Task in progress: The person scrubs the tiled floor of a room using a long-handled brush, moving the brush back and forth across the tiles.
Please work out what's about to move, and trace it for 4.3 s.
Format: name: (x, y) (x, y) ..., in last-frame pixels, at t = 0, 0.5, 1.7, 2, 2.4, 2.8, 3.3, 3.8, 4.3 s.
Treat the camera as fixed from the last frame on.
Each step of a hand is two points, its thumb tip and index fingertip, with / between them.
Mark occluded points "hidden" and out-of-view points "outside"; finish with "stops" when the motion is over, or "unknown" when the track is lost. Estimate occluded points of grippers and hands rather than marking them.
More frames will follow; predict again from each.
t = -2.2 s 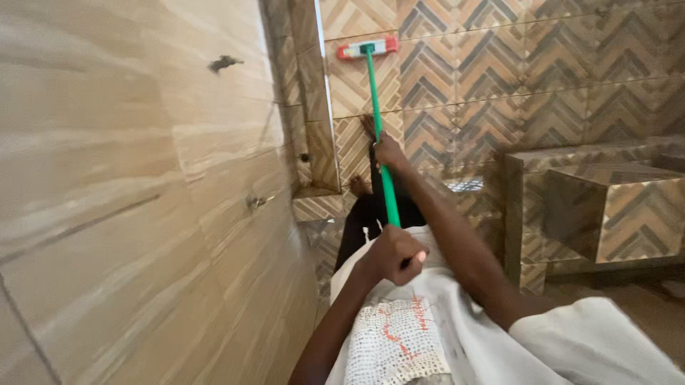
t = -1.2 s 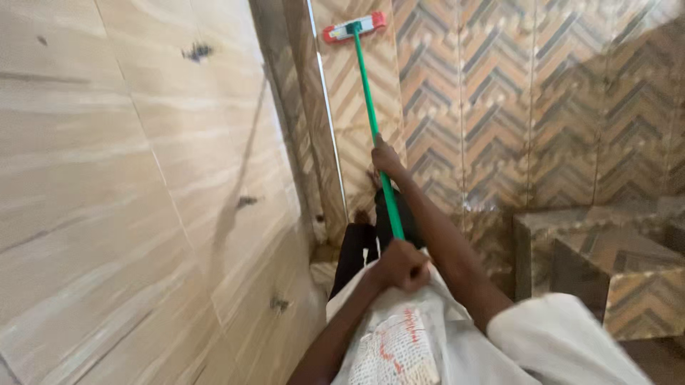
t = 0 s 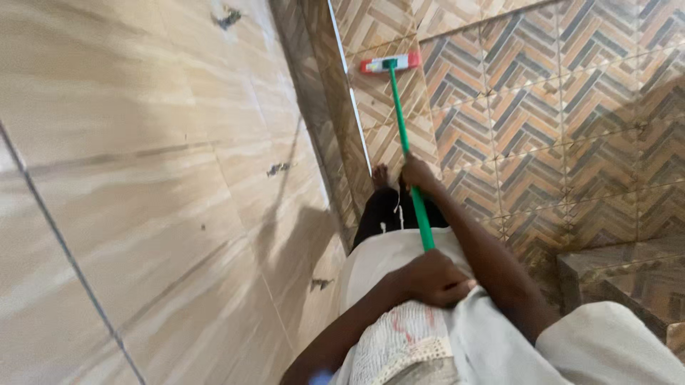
green-handled scrub brush with red and white head: (404, 137) outside outside outside outside outside outside outside outside
left hand: (466, 288)/(446, 288) (446, 65)/(431, 87) outside outside outside unknown
right hand: (406, 164)/(409, 159) (380, 40)/(393, 26) outside outside outside outside outside outside outside

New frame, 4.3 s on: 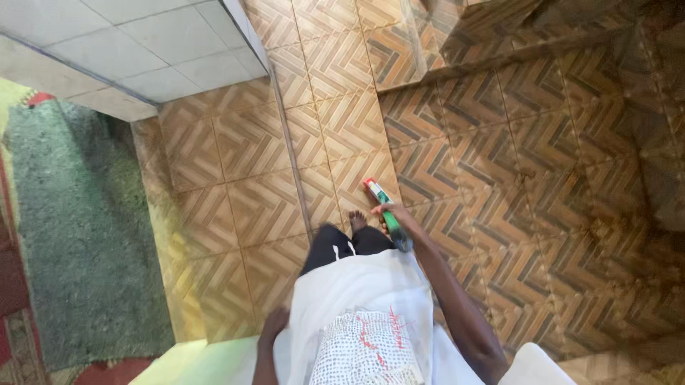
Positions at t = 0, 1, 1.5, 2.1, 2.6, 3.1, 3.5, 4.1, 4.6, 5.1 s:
green-handled scrub brush with red and white head: (387, 214) outside outside outside outside outside outside outside outside outside
left hand: (285, 304)/(281, 308) outside outside outside outside outside outside outside outside outside
right hand: (377, 212)/(374, 213) outside outside outside outside outside outside outside outside outside

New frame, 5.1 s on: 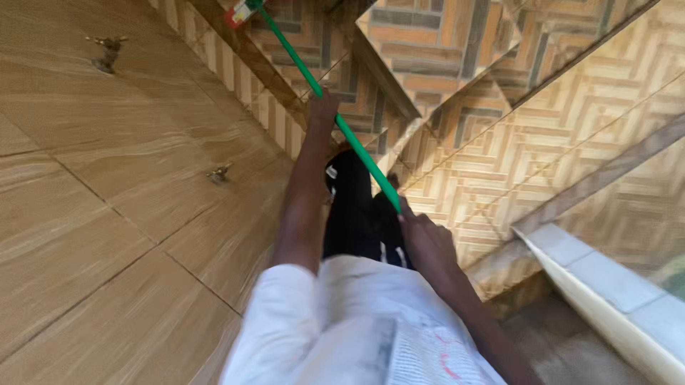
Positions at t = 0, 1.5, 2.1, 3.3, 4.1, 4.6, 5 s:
green-handled scrub brush with red and white head: (340, 123) (323, 58) outside outside outside outside outside
left hand: (344, 102)/(341, 98) (372, 122)/(367, 107) (333, 38)/(329, 18) outside outside outside outside
right hand: (406, 224)/(405, 202) (422, 224)/(414, 173) (355, 69)/(349, 22) outside outside outside outside

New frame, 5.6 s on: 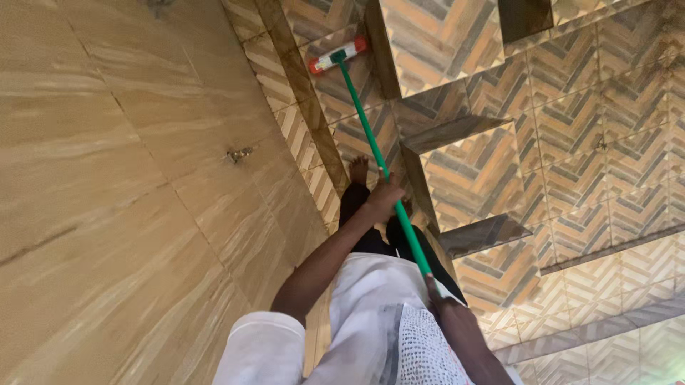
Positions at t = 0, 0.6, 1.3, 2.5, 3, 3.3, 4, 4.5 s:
green-handled scrub brush with red and white head: (378, 155) (362, 108) outside outside outside outside outside outside
left hand: (391, 204)/(393, 199) (394, 158)/(389, 141) outside outside outside outside outside outside
right hand: (431, 306)/(433, 270) (409, 247)/(409, 205) (326, 11)/(315, 3) unknown

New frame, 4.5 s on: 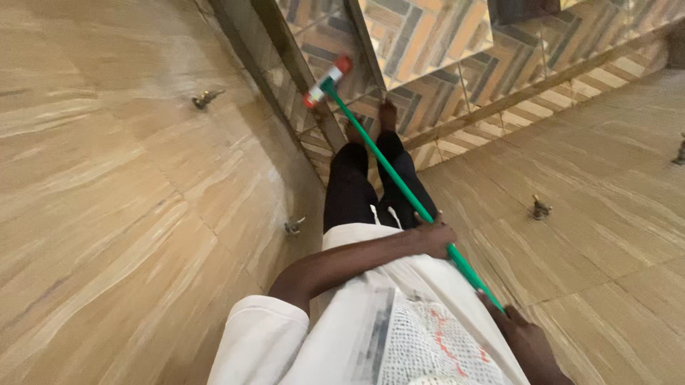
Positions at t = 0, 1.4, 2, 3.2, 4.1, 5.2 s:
green-handled scrub brush with red and white head: (401, 185) (358, 94) (350, 76) outside outside outside
left hand: (445, 258)/(448, 251) (386, 121)/(377, 106) (373, 107)/(371, 97) outside outside unknown
right hand: (496, 329)/(483, 290) (430, 219)/(425, 192) (430, 204)/(416, 177) (288, 53)/(284, 1) outside outside

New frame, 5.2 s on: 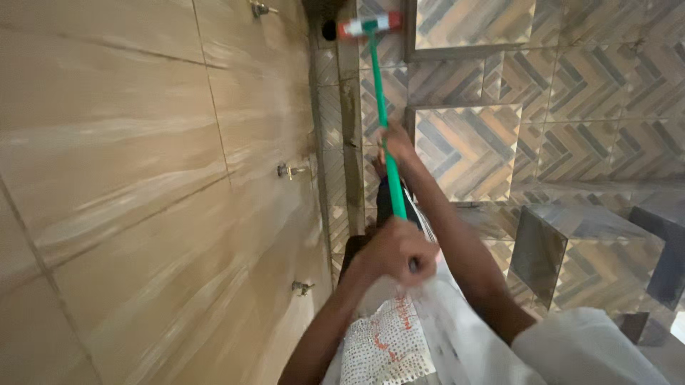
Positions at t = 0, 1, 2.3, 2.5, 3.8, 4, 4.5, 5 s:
green-handled scrub brush with red and white head: (382, 112) (377, 54) outside outside outside (461, 80) (485, 133) (510, 102)
left hand: (431, 264)/(415, 265) (440, 188)/(419, 189) (412, 89)/(401, 94) (407, 88)/(395, 93) (489, 28)/(431, 78) (462, 203)/(414, 193) (440, 282)/(431, 266) (504, 204)/(501, 171)
right hand: (385, 131)/(385, 122) (383, 103)/(385, 93) (362, 38)/(361, 40) (351, 40)/(352, 42) (386, 42)/(364, 39) (366, 121)/(380, 86) (404, 135)/(414, 129) (442, 96)/(450, 99)

